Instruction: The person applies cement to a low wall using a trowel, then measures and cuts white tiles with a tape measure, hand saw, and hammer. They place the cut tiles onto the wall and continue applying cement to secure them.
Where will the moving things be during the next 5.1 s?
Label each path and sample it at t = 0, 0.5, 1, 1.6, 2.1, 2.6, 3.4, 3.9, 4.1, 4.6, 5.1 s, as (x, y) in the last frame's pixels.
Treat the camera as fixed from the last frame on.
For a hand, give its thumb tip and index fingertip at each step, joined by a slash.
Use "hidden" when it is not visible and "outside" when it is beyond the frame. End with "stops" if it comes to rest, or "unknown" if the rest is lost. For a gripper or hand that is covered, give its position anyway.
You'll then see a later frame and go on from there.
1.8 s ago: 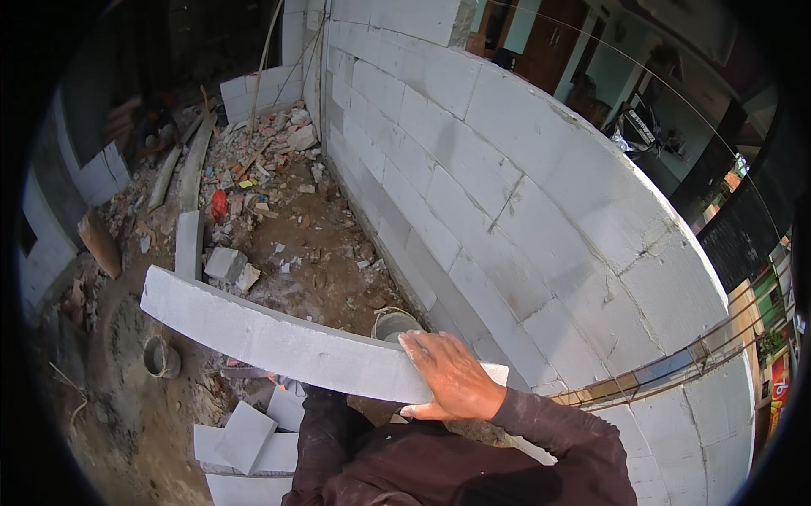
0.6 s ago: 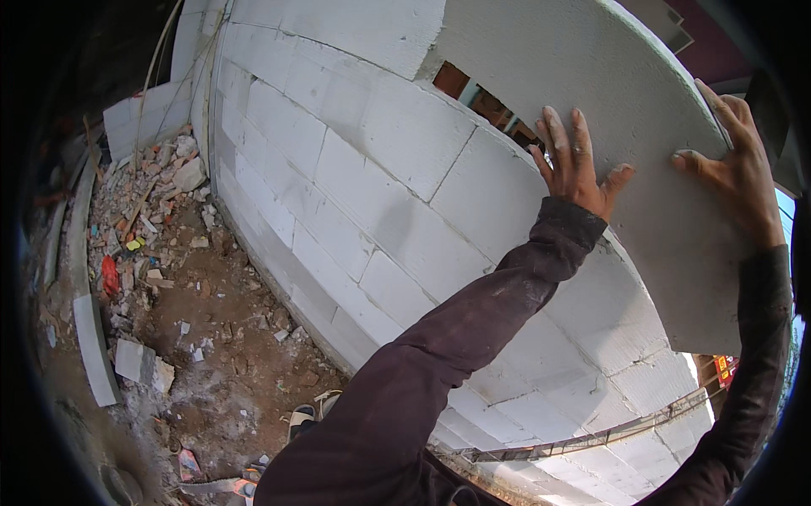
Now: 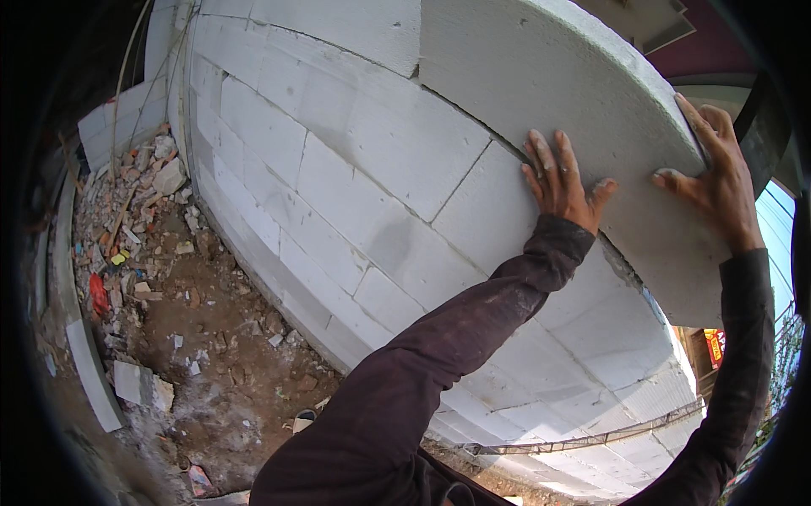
large white concrete block: (596, 133) (587, 142) (558, 97) (561, 103) (557, 113) (582, 126) (591, 157) (577, 152) (583, 139) (590, 139) (617, 178)
right hand: (660, 187)/(678, 103) (652, 192)/(670, 107) (658, 207)/(676, 113) (650, 203)/(673, 112) (652, 121)/(662, 116) (614, 203)/(630, 170) (719, 291)/(714, 286) (716, 290)/(716, 285) (716, 298)/(715, 291) (714, 288)/(700, 280) (708, 280)/(695, 274)

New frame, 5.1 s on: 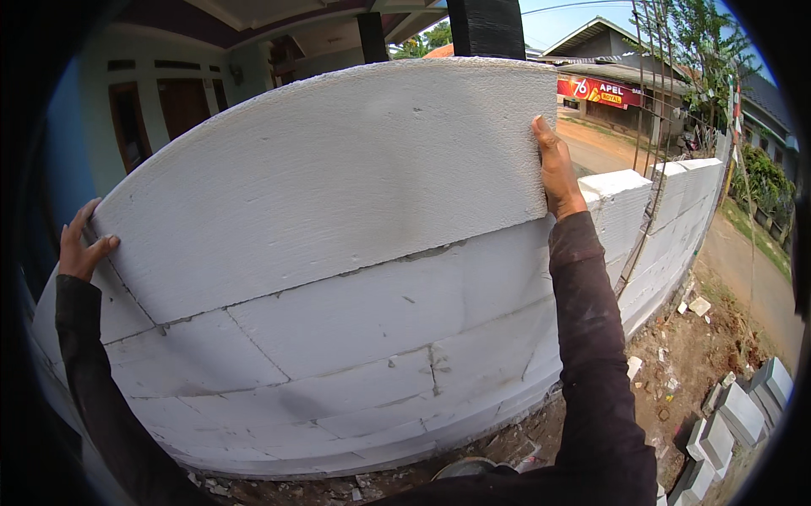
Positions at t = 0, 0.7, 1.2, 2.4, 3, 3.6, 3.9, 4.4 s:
large white concrete block: (336, 183) (336, 180) (332, 177) (314, 181) (302, 168) (357, 171) (358, 165) (380, 156)
left hand: (115, 240)/(95, 202) (112, 240)/(92, 201) (110, 238)/(91, 198) (126, 235)/(98, 189) (122, 232)/(98, 196) (287, 150)/(239, 107) (289, 149)/(239, 107) (259, 154)/(220, 105)
right hand: (537, 121)/(522, 122) (529, 121)/(515, 120) (531, 120)/(517, 118) (546, 128)/(529, 126) (554, 127)/(546, 117) (558, 118)/(525, 117) (553, 87)/(533, 109) (568, 101)/(554, 113)

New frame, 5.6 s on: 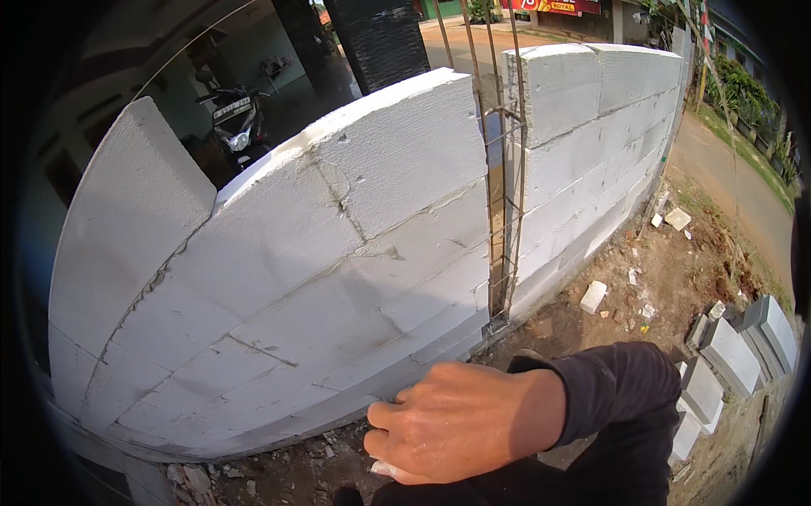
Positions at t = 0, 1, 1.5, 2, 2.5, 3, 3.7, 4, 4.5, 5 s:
orange tape measure: hidden outside outside outside outside outside (459, 502) outside (462, 487) (349, 359)
left hand: (363, 459)/(354, 451) outside outside (599, 415)/(608, 411) (607, 476)/(612, 474) (657, 406)/(659, 406) (610, 463)/(619, 475) (530, 499)/outside (456, 487)/(435, 452) (335, 347)/(325, 344)
right hand: (394, 462)/(408, 436) (502, 347)/(510, 346) (452, 356)/(451, 356) (414, 409)/(414, 407) (449, 441)/(447, 436) outside/(432, 503) (466, 498)/(457, 488) outside/(486, 500) (449, 476)/(436, 471) (458, 156)/(448, 158)

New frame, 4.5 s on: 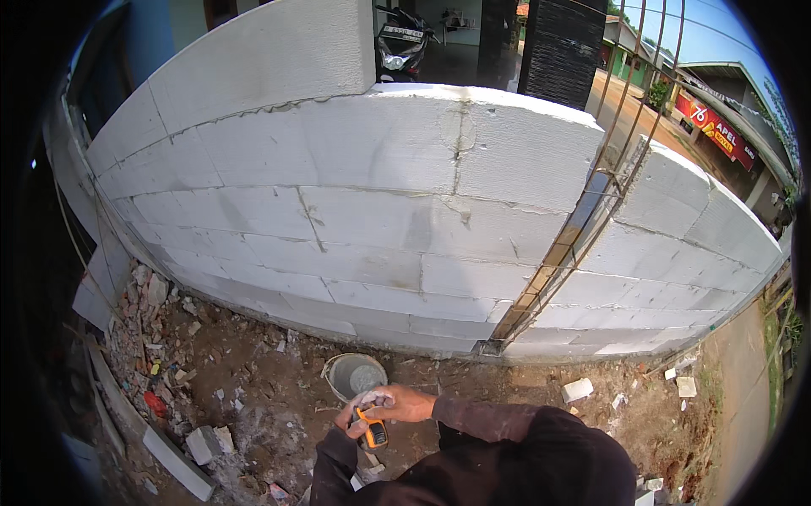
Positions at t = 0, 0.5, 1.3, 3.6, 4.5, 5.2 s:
orange tape measure: (373, 430) (394, 242) (345, 137) (400, 470) outside (482, 504)
left hand: (368, 426)/(374, 389) (379, 241)/(371, 236) (357, 122)/(343, 133) (387, 448)/(386, 446) outside outside
right hand: (370, 414)/(362, 405) (561, 174)/(553, 172) (610, 140)/(600, 140) (390, 232)/(391, 236) (355, 442)/(359, 436) (312, 431)/(316, 426)

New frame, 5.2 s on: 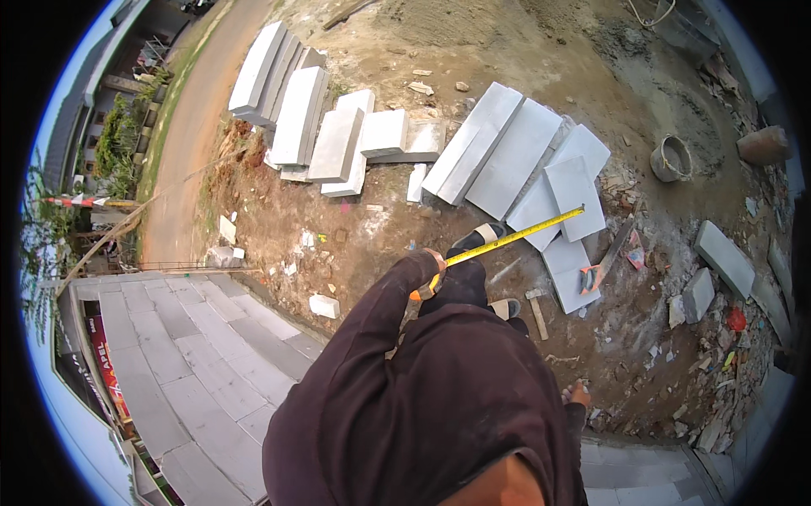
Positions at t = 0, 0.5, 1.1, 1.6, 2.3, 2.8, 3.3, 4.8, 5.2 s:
orange tape measure: (426, 288) (412, 294) (490, 176) (539, 140) (496, 192) (455, 240) (376, 282) (392, 261) (496, 246)
left hand: (441, 271)/(436, 268) (428, 274)/(422, 275) (496, 176)/(492, 175) (541, 141)/(535, 140) (537, 140)/(533, 138) (472, 229)/(465, 231) (390, 266)/(390, 269) (403, 238)/(406, 238) (500, 234)/(504, 233)
right hand: (580, 379)/(575, 383) (579, 373)/(575, 377) (527, 362)/(524, 365) (492, 324)/(487, 329) (505, 347)/(500, 351) (535, 381)/(531, 384) (555, 377)/(553, 382) (572, 302)/(572, 310) (595, 198)/(610, 203)

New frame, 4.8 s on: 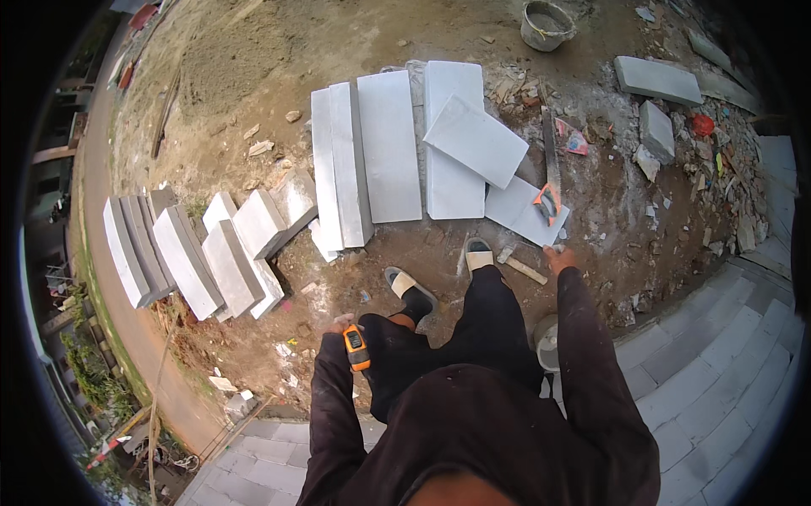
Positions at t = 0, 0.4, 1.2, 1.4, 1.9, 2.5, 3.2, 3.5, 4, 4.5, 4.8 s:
orange tape measure: (356, 348) (435, 245) (440, 257) (442, 257) (441, 252) stops
short white concrete block: (476, 142) (471, 137) (486, 167) (495, 172) (599, 204) (581, 182) stops
long white concrete block: (452, 171) (452, 171) (452, 171) (452, 171) (452, 171) (448, 145) (445, 157) (447, 153) (437, 161) (438, 167) (449, 159)
left hand: (347, 320)/(350, 314) (429, 233)/(433, 228) (440, 242)/(442, 239) (445, 243)/(443, 243) (453, 248)/(449, 241) (442, 216)/(420, 211) (402, 219)/(390, 221) (438, 223)/(436, 222) (426, 229)/(424, 230) (386, 199)/(379, 206) (412, 234)/(396, 235)
right hand: (546, 248)/(552, 254) (495, 124)/(513, 115) (510, 164)/(508, 160) (515, 171)/(526, 166) (603, 207)/(625, 207) (480, 189)/(491, 188) (466, 195)/(470, 206) (493, 106)/(508, 100) (470, 75)/(489, 69) (523, 119)/(538, 125) (525, 126)/(538, 123)

